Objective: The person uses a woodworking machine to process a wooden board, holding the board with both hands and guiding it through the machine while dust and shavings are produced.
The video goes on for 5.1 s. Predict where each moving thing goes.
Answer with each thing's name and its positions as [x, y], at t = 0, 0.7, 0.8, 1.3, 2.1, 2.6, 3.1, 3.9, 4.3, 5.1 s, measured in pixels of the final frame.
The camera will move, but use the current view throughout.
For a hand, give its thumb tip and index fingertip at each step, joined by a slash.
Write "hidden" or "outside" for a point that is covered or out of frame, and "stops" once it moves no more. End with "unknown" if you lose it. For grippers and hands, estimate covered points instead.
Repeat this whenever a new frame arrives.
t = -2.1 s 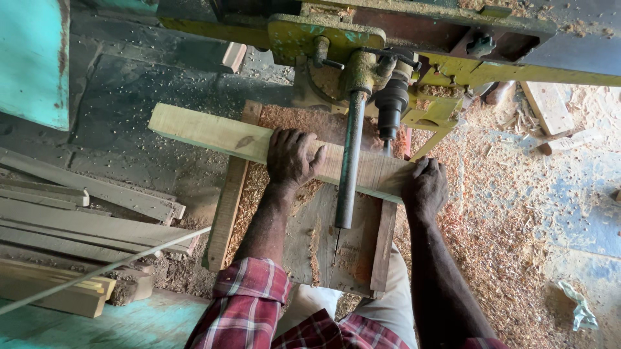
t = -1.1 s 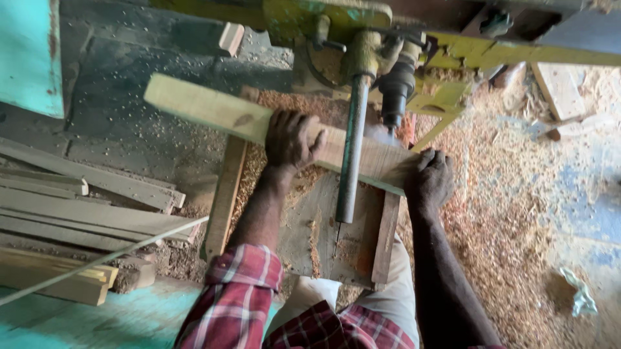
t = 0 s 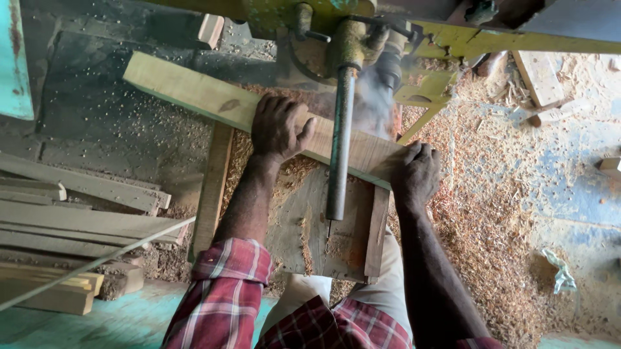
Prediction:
left hand: [313, 118]/[301, 109] [313, 117]/[301, 107] [313, 117]/[302, 107] [313, 118]/[302, 108] [307, 132]/[295, 124] [318, 116]/[304, 106] [316, 121]/[301, 113] [322, 131]/[301, 115] [313, 126]/[299, 116] [313, 127]/[299, 118]

